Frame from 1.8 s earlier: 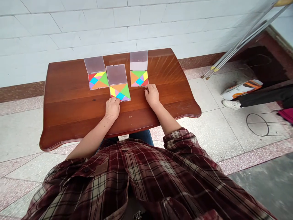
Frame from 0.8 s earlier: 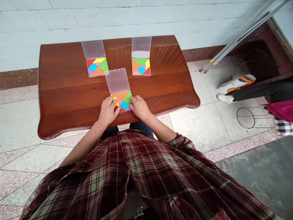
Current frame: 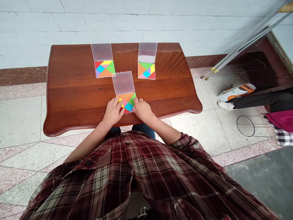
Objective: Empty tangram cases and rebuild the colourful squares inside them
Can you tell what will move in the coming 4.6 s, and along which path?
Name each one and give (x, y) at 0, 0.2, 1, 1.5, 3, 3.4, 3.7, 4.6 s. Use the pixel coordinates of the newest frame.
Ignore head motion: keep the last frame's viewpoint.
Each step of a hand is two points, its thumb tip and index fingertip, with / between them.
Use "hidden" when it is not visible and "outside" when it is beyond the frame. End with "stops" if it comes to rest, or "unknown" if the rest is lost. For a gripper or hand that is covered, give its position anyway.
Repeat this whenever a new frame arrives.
large green triangle piece: (133, 100) (133, 100) (133, 100) (132, 99) (133, 95) (135, 97) (137, 99) (146, 99)
right hand: (136, 106)/(136, 102) (136, 106)/(136, 100) (134, 105)/(136, 98) (133, 104)/(133, 98) (134, 102)/(130, 95) (138, 100)/(134, 93) (141, 100)/(135, 94) (147, 99)/(146, 95)

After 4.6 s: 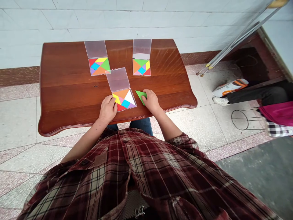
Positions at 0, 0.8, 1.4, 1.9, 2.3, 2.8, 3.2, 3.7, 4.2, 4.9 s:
blue square piece: (126, 104) (125, 103) (149, 88) stops
small pink triangle piece: (121, 100) (121, 100) (121, 100) (121, 100) (122, 100) (122, 100) (122, 99) (152, 90) stops
right hand: (143, 96)/(142, 92) (126, 106)/(126, 100) (150, 89)/(151, 86) (125, 98)/(126, 94) (123, 99)/(125, 96) (123, 102)/(124, 99) (122, 100)/(122, 101) (154, 90)/(153, 91) (121, 102)/(121, 101) (122, 103)/(120, 100)

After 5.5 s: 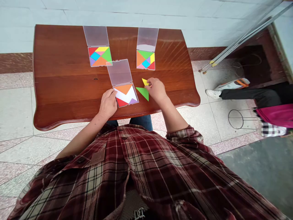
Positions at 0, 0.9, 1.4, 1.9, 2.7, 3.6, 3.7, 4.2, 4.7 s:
small purple triangle piece: (133, 101) (155, 83) (154, 92) stops
large orange triangle piece: (124, 88) (124, 88) (124, 88) (123, 86) (163, 87) stops
red triangle piece: (121, 103) (121, 103) (121, 103) (121, 103) (121, 103) (119, 102) (119, 102) (119, 100) (132, 88)
right hand: (144, 89)/(143, 86) (153, 86)/(153, 86) (134, 92)/(132, 88) (127, 89)/(124, 89) (149, 93)/(147, 87) (120, 104)/(119, 102) (120, 103)/(118, 100) (119, 103)/(120, 104) (131, 90)/(131, 91)

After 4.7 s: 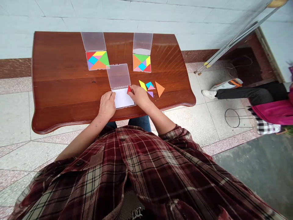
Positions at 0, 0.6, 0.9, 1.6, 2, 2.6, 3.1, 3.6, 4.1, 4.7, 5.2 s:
large green triangle piece: (142, 94) (142, 94) (142, 94) (142, 94) (141, 92) (141, 92) (141, 96) (143, 100) (142, 101) (138, 108) (138, 109)
right hand: (129, 92)/(129, 93) (127, 94)/(128, 92) (130, 91)/(130, 89) (144, 94)/(144, 92) (140, 96)/(143, 92) (139, 97)/(141, 90) (140, 99)/(142, 91) (140, 103)/(143, 94) (140, 111)/(139, 98) (136, 118)/(135, 104) (135, 119)/(135, 105)

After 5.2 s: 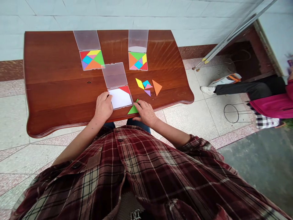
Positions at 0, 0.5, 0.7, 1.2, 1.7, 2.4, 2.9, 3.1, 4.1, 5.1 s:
large green triangle piece: (134, 109) (137, 113) (136, 113) (133, 98) (123, 92) (121, 97) (121, 98) (121, 98) (122, 104) (122, 104)
right hand: (133, 118)/(132, 104) (137, 118)/(135, 109) (139, 116)/(135, 111) (137, 101)/(134, 97) (123, 90)/(125, 89) (125, 95)/(121, 93) (123, 95)/(119, 95) (124, 94)/(119, 95) (124, 100)/(120, 101) (127, 105)/(120, 102)

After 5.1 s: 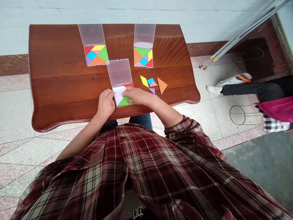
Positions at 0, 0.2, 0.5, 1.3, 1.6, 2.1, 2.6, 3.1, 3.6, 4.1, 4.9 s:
large orange triangle piece: (162, 85) (162, 85) (163, 85) (165, 87) (131, 92) (118, 96) stops
left hand: (111, 100)/(116, 97) (111, 100)/(116, 96) (111, 100)/(116, 96) (111, 100)/(116, 97) (111, 100)/(116, 96) (112, 100)/(117, 97) (112, 101)/(117, 97) (112, 100)/(117, 94) (120, 100)/(119, 95) (117, 99)/(117, 93) (114, 98)/(117, 92)
right hand: (131, 102)/(123, 100) (131, 103)/(123, 100) (147, 85)/(144, 82) (162, 85)/(169, 84) (134, 89)/(137, 88) (121, 95)/(120, 92) (123, 96)/(121, 94) (129, 92)/(127, 91) (153, 85)/(152, 86) (157, 86)/(155, 85) (140, 84)/(141, 79)

